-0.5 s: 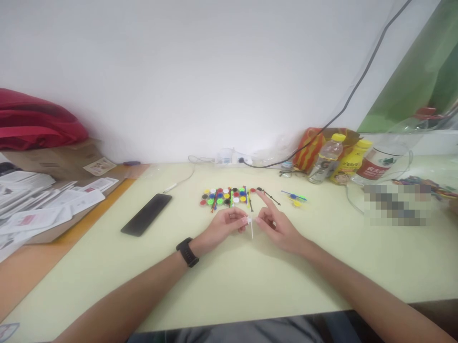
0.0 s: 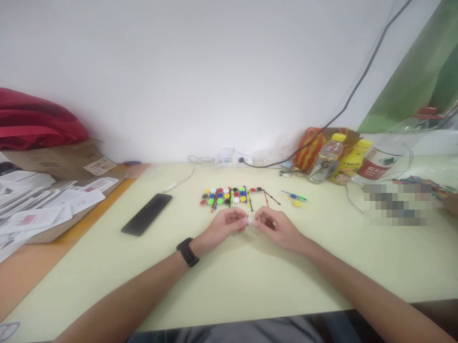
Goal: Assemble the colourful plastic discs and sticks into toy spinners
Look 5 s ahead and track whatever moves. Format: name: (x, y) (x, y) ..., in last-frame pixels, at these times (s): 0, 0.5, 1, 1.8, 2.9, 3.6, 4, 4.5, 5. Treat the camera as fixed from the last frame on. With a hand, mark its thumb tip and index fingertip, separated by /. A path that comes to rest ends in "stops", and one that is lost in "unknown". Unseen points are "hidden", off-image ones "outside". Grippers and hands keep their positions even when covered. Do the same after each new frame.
white disc-and-stick spinner: (251, 222) (252, 225) (250, 222) (251, 226) (252, 227) (255, 230) (261, 213) (288, 196) (288, 196)
left hand: (249, 221)/(249, 221) (250, 222)/(250, 222) (250, 221)/(249, 221) (251, 224)/(249, 222) (253, 227)/(251, 225) (253, 227)/(249, 232) (248, 217)/(247, 223) stops
right hand: (254, 223)/(259, 226) (256, 223)/(252, 206) (259, 219)/(252, 205) (256, 219)/(275, 226) (252, 237)/(263, 231) (254, 226)/(264, 238) (269, 212)/(277, 221) (294, 204)/(297, 210) (293, 203)/(295, 207)

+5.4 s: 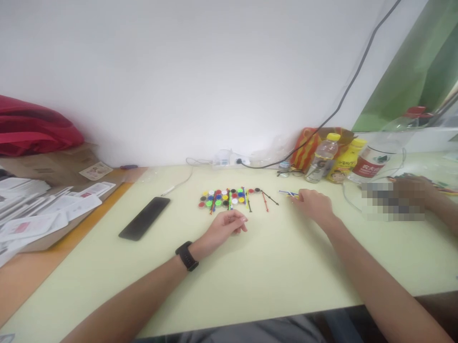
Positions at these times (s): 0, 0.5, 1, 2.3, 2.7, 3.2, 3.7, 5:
red disc-and-stick spinner: (263, 198) (263, 198) (263, 198) (258, 193) (258, 195) (263, 212) (242, 231) (240, 228)
left hand: (247, 219)/(247, 224) (248, 220)/(247, 225) (249, 221)/(248, 225) (250, 222)/(248, 228) (250, 223)/(248, 228) (253, 230)/(250, 228) (253, 235)/(250, 236) (254, 237)/(254, 229)
right hand: (294, 199)/(302, 204) (266, 217)/(261, 210) (267, 214)/(263, 199) (263, 212)/(258, 197) (264, 210)/(260, 201) (268, 204)/(281, 214) (257, 227)/(260, 237) (251, 231)/(252, 228)

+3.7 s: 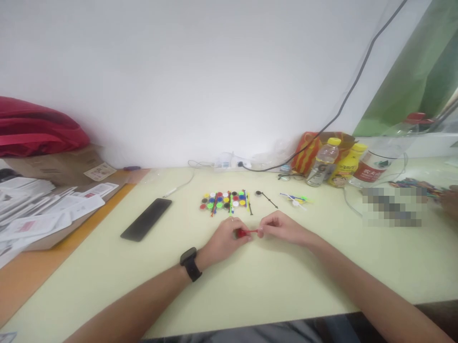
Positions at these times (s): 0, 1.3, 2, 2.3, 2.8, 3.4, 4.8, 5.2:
red disc-and-stick spinner: (245, 232) (244, 230) (243, 229) (244, 231) (249, 236) (253, 239) (249, 223) (248, 223)
left hand: (253, 238)/(251, 238) (254, 240)/(255, 232) (253, 233)/(254, 231) (254, 235)/(251, 231) (254, 231)/(255, 227) (257, 239)/(258, 233) (248, 223)/(249, 220) (246, 221)/(247, 218)
right hand: (258, 230)/(261, 240) (252, 233)/(253, 231) (252, 233)/(256, 233) (252, 230)/(255, 233) (253, 225)/(255, 226) (254, 222)/(256, 223) (257, 226)/(253, 216) (256, 223)/(255, 207)

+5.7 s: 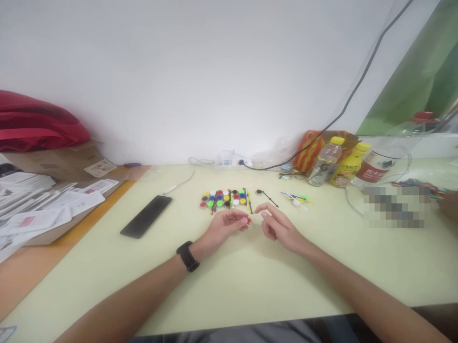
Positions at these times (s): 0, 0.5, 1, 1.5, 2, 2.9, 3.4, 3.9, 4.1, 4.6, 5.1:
right hand: (262, 215)/(257, 212) (255, 224)/(258, 223) (258, 222)/(258, 208) (255, 220)/(257, 213) (260, 216)/(266, 196) (255, 223)/(257, 218) (261, 215)/(262, 220) (258, 221)/(266, 224) (256, 224)/(260, 222) (261, 221)/(259, 207) (255, 224)/(258, 222)

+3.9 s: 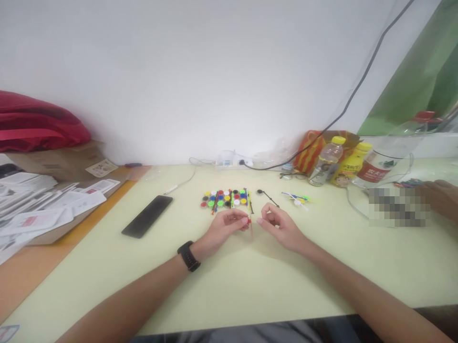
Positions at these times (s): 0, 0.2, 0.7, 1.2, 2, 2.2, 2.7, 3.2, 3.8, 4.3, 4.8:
right hand: (258, 220)/(266, 223) (256, 223)/(261, 222) (262, 220)/(260, 206) (256, 224)/(258, 222) (260, 221)/(257, 211) (261, 221)/(263, 200) (260, 221)/(257, 208) (262, 214)/(256, 207) (253, 227)/(253, 218) (273, 205)/(271, 215) (253, 228)/(253, 223)

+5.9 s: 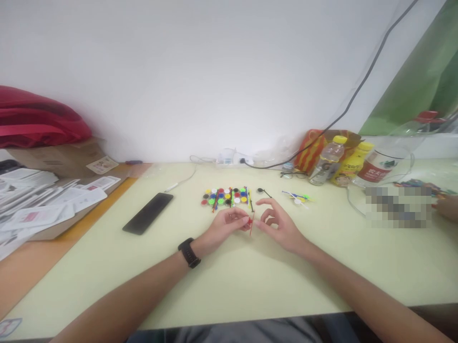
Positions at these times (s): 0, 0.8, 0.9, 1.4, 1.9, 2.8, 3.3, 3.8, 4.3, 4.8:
right hand: (257, 222)/(257, 206) (260, 224)/(261, 220) (259, 221)/(261, 217) (256, 226)/(256, 222) (264, 228)/(263, 228) (259, 223)/(260, 203) (258, 229)/(258, 221) (258, 225)/(266, 228) (257, 227)/(256, 222) (261, 227)/(264, 225)

